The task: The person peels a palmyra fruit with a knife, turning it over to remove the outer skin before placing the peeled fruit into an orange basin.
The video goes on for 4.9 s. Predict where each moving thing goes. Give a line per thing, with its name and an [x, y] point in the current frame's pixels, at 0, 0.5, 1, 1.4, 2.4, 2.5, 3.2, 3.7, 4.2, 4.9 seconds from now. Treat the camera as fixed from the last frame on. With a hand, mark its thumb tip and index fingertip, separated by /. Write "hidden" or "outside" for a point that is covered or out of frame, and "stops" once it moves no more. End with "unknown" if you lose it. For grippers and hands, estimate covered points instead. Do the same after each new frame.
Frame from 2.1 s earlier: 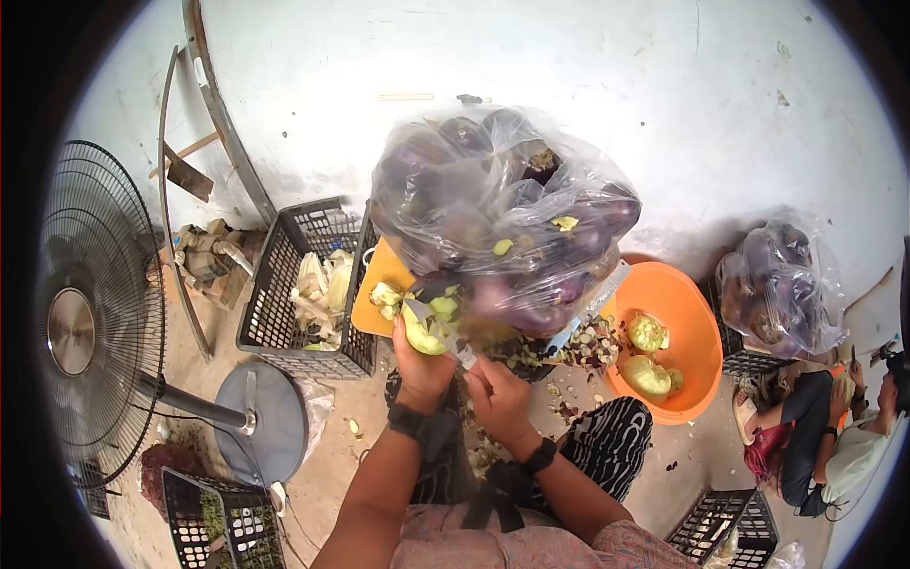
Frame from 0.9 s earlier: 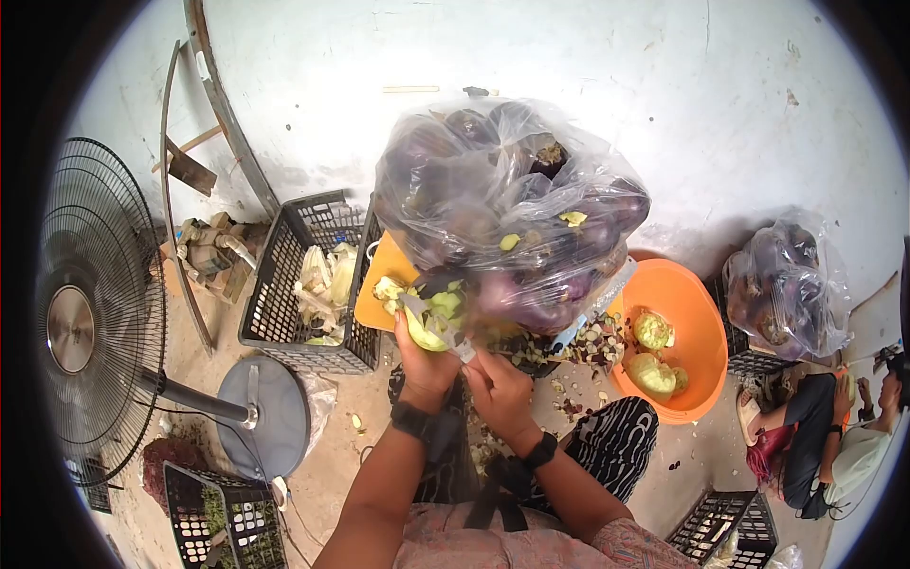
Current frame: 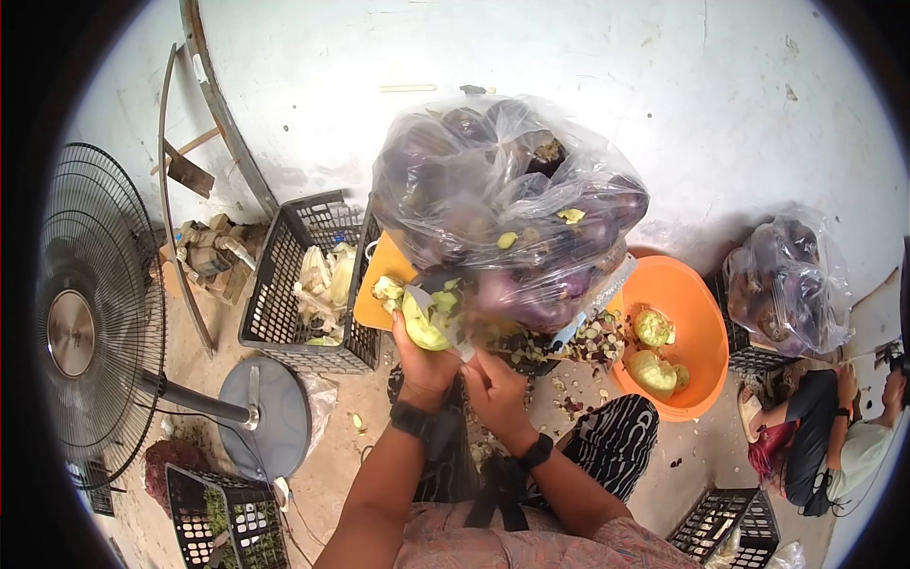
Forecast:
small steel knife: [448, 329] [469, 302] [449, 329] [461, 308] [453, 325] [444, 338] [452, 327] [452, 317] [455, 326] [463, 330]
right hand: [464, 367]/[470, 348] [477, 344]/[480, 331] [466, 369]/[469, 350] [466, 352]/[469, 337] [464, 364]/[469, 352] [458, 378]/[461, 363] [464, 366]/[469, 352] [464, 359]/[469, 341] [464, 369]/[467, 360] [471, 374]/[474, 369]

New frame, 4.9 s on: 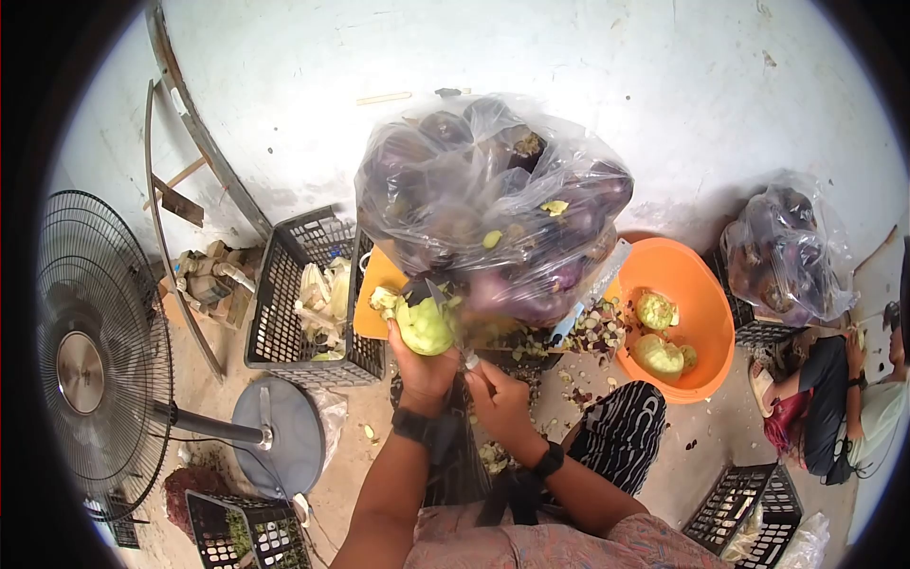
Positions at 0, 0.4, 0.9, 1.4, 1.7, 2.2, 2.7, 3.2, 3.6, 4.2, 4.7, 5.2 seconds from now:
small steel knife: [456, 333] [486, 321] [516, 328] [512, 328] [460, 343] [454, 331] [448, 326] [433, 313] [466, 327] [447, 313] [462, 318] [452, 308]
left hand: [384, 319]/[425, 291] [384, 318]/[425, 292] [384, 320]/[426, 295] [389, 317]/[429, 296] [395, 317]/[430, 295] [413, 318]/[420, 298] stops
right hand: [468, 375]/[471, 370] [495, 350]/[493, 341] [514, 367]/[514, 358] [518, 369]/[518, 354] [499, 380]/[498, 354] [490, 367]/[492, 340] [483, 360]/[486, 340] [470, 349]/[470, 327] [498, 365]/[501, 347] [483, 346]/[488, 329] [494, 354]/[504, 353] [482, 346]/[490, 343]

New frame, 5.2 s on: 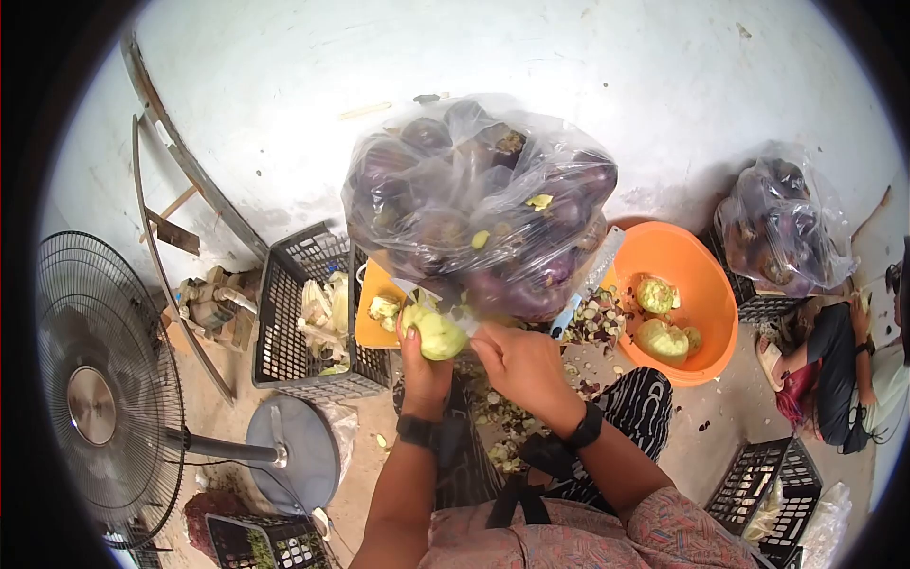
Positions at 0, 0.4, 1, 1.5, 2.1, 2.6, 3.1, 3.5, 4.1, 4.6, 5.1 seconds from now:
small steel knife: [445, 312] [461, 320] [451, 304] [462, 306] [475, 314] [482, 307] [460, 333] [457, 329] [450, 319] [456, 314] [465, 312]
left hand: [411, 329]/[412, 304] [407, 329]/[416, 305] [402, 328]/[422, 306] [403, 328]/[423, 304] [406, 328]/[419, 305] [405, 325]/[431, 300] [403, 326]/[429, 301] unknown
right hand: [477, 346]/[485, 342] [496, 357]/[503, 356] [477, 339]/[485, 341] [488, 345]/[495, 347] [497, 346]/[503, 350] [502, 339]/[499, 338] [490, 369]/[495, 346] [488, 365]/[493, 347] [477, 355]/[484, 346] [484, 355]/[492, 350] [492, 353]/[496, 353]

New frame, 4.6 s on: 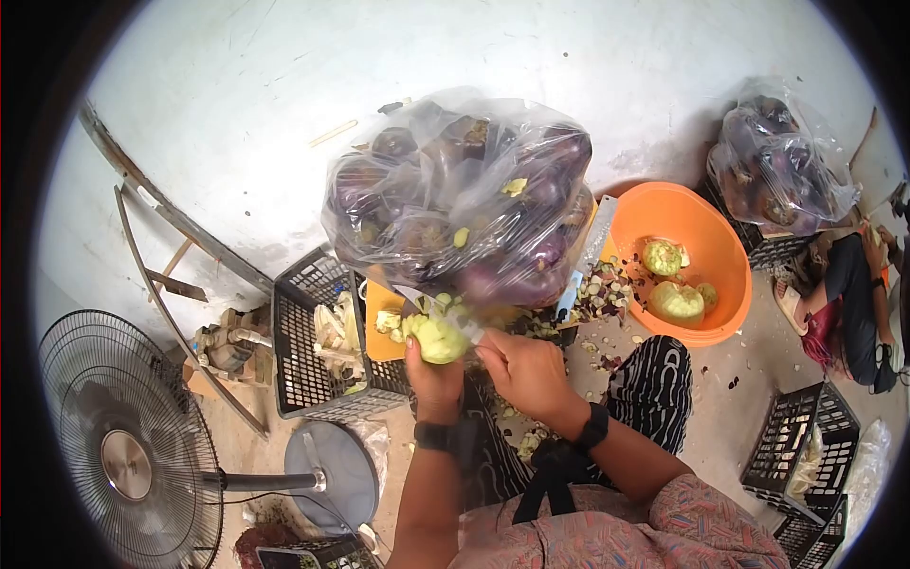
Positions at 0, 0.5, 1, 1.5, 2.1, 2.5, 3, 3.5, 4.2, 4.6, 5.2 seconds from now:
partly peeled palmyra fruit: [438, 327] [438, 326] [436, 326] [439, 324] [437, 317] [431, 323] [442, 324] [456, 322] [464, 325] stops
small steel knife: [446, 317] [455, 313] [460, 315] [460, 311] [455, 291] [519, 316] [472, 336] [476, 325] [490, 328] stops
left hand: [406, 337]/[423, 306] [404, 340]/[422, 309] [396, 336]/[423, 304] [398, 332]/[426, 301] [400, 327]/[429, 295] [392, 336]/[423, 303] [402, 341]/[429, 303] [416, 340]/[451, 303] [419, 337]/[456, 308] stops
right hand: [481, 353]/[489, 346] [489, 350]/[495, 349] [490, 349]/[494, 349] [489, 342]/[488, 338] [479, 320]/[482, 324] [534, 340]/[528, 338] [513, 363]/[505, 344] [517, 346]/[510, 323] [529, 347]/[524, 325] [524, 361]/[521, 342] [522, 359]/[523, 351]

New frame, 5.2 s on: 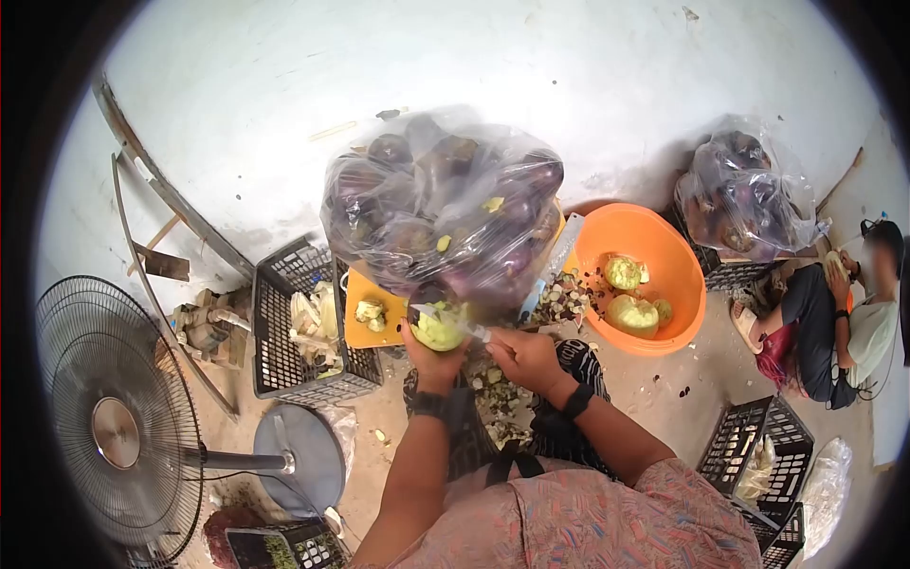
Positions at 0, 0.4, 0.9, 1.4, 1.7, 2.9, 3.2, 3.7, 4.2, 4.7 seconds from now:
small steel knife: [461, 324] [460, 329] [456, 329] [447, 318] [451, 325] [451, 329] [452, 334] [442, 322] [453, 324] [444, 311]
right hand: [489, 347]/[490, 341] [488, 353]/[493, 348] [483, 354]/[488, 347] [473, 344]/[474, 333] [472, 351]/[477, 339] [475, 356]/[474, 346] [475, 361]/[476, 351] [462, 349]/[462, 329] [472, 353]/[471, 339] [463, 340]/[469, 340]

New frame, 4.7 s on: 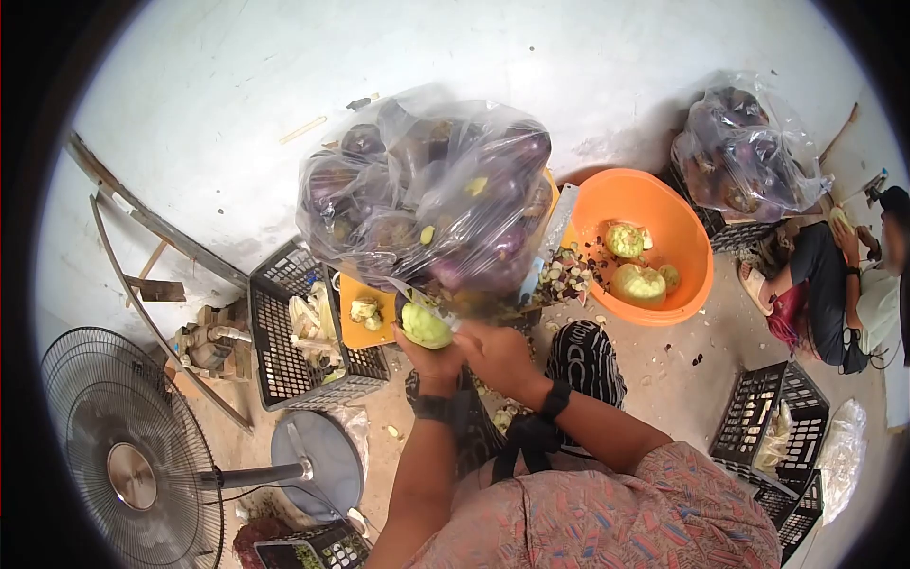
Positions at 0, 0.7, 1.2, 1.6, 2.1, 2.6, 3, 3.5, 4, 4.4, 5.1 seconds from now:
small steel knife: [435, 309] [458, 305] [449, 336] [442, 330] [443, 336] [441, 330] [436, 318] [444, 338] [429, 332] [450, 331] [465, 330]
right hand: [458, 338]/[465, 336] [480, 330]/[483, 323] [475, 362]/[478, 355] [471, 355]/[473, 346] [469, 361]/[473, 351] [467, 360]/[469, 349] [461, 347]/[470, 344] [470, 365]/[475, 356] [458, 357]/[463, 350] [477, 359]/[485, 355] [494, 362]/[499, 359]

